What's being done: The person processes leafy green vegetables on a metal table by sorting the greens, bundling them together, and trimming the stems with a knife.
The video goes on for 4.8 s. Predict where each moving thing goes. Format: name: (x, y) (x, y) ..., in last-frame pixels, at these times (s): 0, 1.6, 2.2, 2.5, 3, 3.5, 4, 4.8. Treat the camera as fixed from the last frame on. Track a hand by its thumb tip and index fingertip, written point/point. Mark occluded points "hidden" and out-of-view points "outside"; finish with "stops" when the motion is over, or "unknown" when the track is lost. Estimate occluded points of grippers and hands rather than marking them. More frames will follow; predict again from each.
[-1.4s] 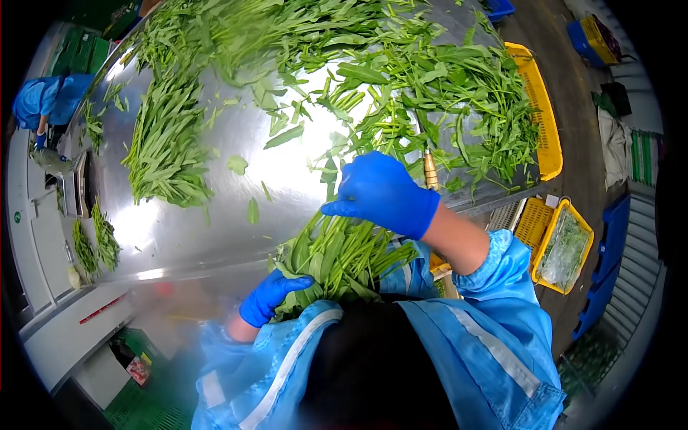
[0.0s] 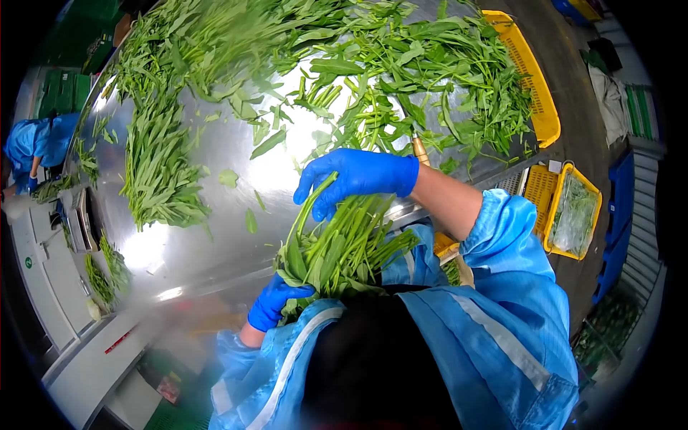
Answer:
bunch of water spinach: (339, 247) (319, 241) (314, 238) (309, 235) (312, 239) (319, 240) (316, 239) (332, 246)
left hand: (310, 289)/(307, 256) (288, 291)/(299, 262) (282, 289)/(295, 260) (289, 289)/(302, 258) (290, 288)/(304, 253) (289, 290)/(304, 264) (283, 287)/(299, 262) (306, 293)/(305, 265)
right hand: (319, 205)/(306, 200) (402, 103)/(384, 129) (385, 163)/(371, 146) (375, 191)/(361, 175) (406, 200)/(398, 184) (385, 224)/(377, 217) (380, 233)/(382, 245) (424, 117)/(428, 95)

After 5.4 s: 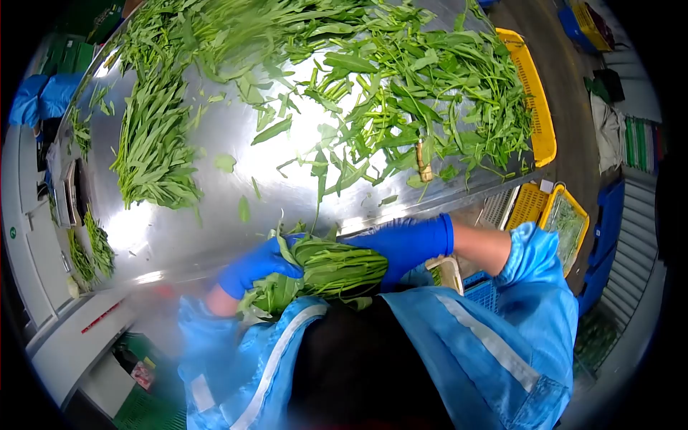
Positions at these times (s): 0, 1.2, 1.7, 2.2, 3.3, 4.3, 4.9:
bunch of water spinach: (317, 269) (324, 153) (321, 148) (186, 143) (298, 137) stops
left hand: (301, 273)/(312, 245) (329, 215)/(340, 209) (319, 228)/(328, 213) (214, 174)/(222, 168) (327, 195)/(331, 180) (332, 194)/(334, 182) (325, 193)/(338, 176)
right hand: (376, 291)/(341, 258) (342, 229)/(339, 214) (352, 210)/(345, 204) (424, 95)/(416, 98) (341, 193)/(339, 187) (346, 194)/(348, 187) (362, 183)/(364, 173)

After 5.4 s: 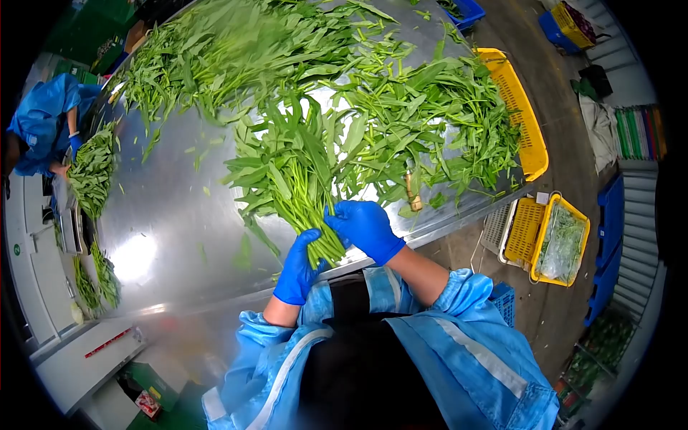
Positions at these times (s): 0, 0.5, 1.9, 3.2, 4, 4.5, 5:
bunch of water spinach: (290, 174) (294, 174) (290, 174) (295, 172) (294, 170) (224, 184) (260, 220)
left hand: (316, 233)/(326, 219) (322, 231)/(329, 215) (325, 231)/(328, 211) (323, 230)/(326, 212) (329, 235)/(331, 213) (259, 256)/(246, 223) (290, 234)/(305, 219)
right hand: (328, 221)/(336, 219) (333, 214)/(349, 211) (339, 211)/(333, 200) (339, 211)/(335, 203) (340, 195)/(340, 197) (349, 196)/(343, 177) (386, 172)/(385, 149)

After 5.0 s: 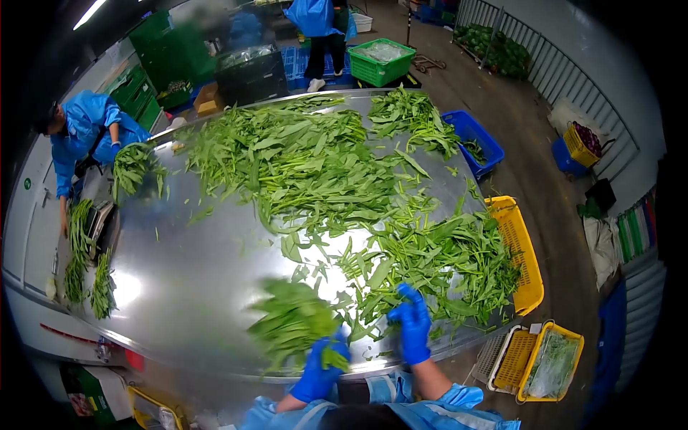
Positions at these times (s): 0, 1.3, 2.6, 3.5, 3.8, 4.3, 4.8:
bunch of water spinach: (296, 320) (252, 302) (245, 296) (194, 273) (181, 268) (162, 255) (162, 255)
single green leaf: hidden hidden (236, 299) (295, 294) (295, 293) (292, 294) hidden
left hand: (318, 337)/(331, 329) (217, 342)/(215, 327) (213, 339)/(212, 325) (149, 288)/(155, 279) (141, 280)/(140, 256) (232, 276)/(225, 250) (302, 320)/(286, 288)
right hand: (402, 307)/(405, 290) (278, 344)/(273, 337) (241, 303)/(243, 294) (302, 296)/(302, 295) (301, 297)/(301, 296) (299, 299)/(299, 295) (407, 320)/(420, 302)

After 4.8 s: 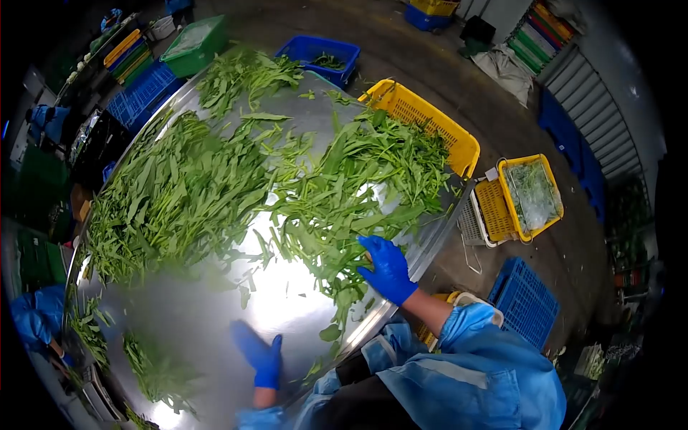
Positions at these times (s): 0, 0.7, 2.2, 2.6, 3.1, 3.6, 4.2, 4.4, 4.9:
curved knife with wooden handle: (365, 255) (404, 208) (365, 183) (355, 187) (354, 189) (348, 185) (344, 178) (346, 178) (349, 237)
bunch of water spinach: hidden hidden (175, 146) (175, 146) (179, 141) (174, 144) (86, 231) (228, 277) (266, 288)
pile of leaf and stem trimmings: (360, 188) (400, 154) (429, 145) stops
left hand: (278, 335)/(240, 322) (379, 209)/(370, 178) (176, 184)/(166, 168) (172, 155)/(158, 130) (178, 151)/(175, 130) (171, 151)/(158, 137) (81, 240)/(62, 220) (238, 280)/(217, 233) (302, 290)/(262, 255)
right hand: (360, 268)/(358, 244) (423, 225)/(417, 223) (369, 177)/(369, 182) (357, 187)/(357, 188) (360, 191)/(359, 190) (357, 189)/(356, 187) (356, 190)/(358, 186) (357, 189)/(357, 186) (365, 259)/(361, 248)

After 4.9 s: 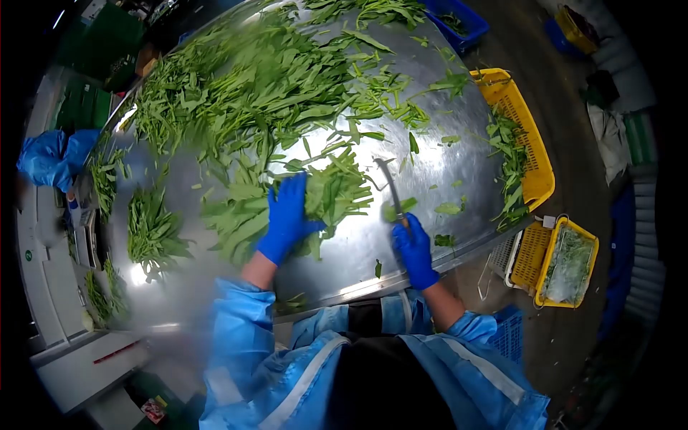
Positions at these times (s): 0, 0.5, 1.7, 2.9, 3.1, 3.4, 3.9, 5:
curved knife with wooden handle: (394, 199) (340, 218) (403, 215) stops
bunch of water spinach: (288, 204) (283, 211) (278, 231) (271, 224) (282, 227) (286, 223) (285, 235) (297, 245)
left hand: (321, 225)/(300, 172) (317, 221)/(304, 184) (256, 229)/(225, 205) (285, 245)/(263, 219) (285, 244)/(266, 219) (281, 245)/(265, 219) (263, 208)/(262, 185) (260, 258)/(270, 251)
right hand: (397, 229)/(399, 216) (337, 234)/(342, 223) (341, 245)/(334, 229) (276, 201)/(274, 196) (331, 172)/(326, 167) (410, 165)/(414, 146) (330, 262)/(329, 250) (303, 259)/(314, 245)

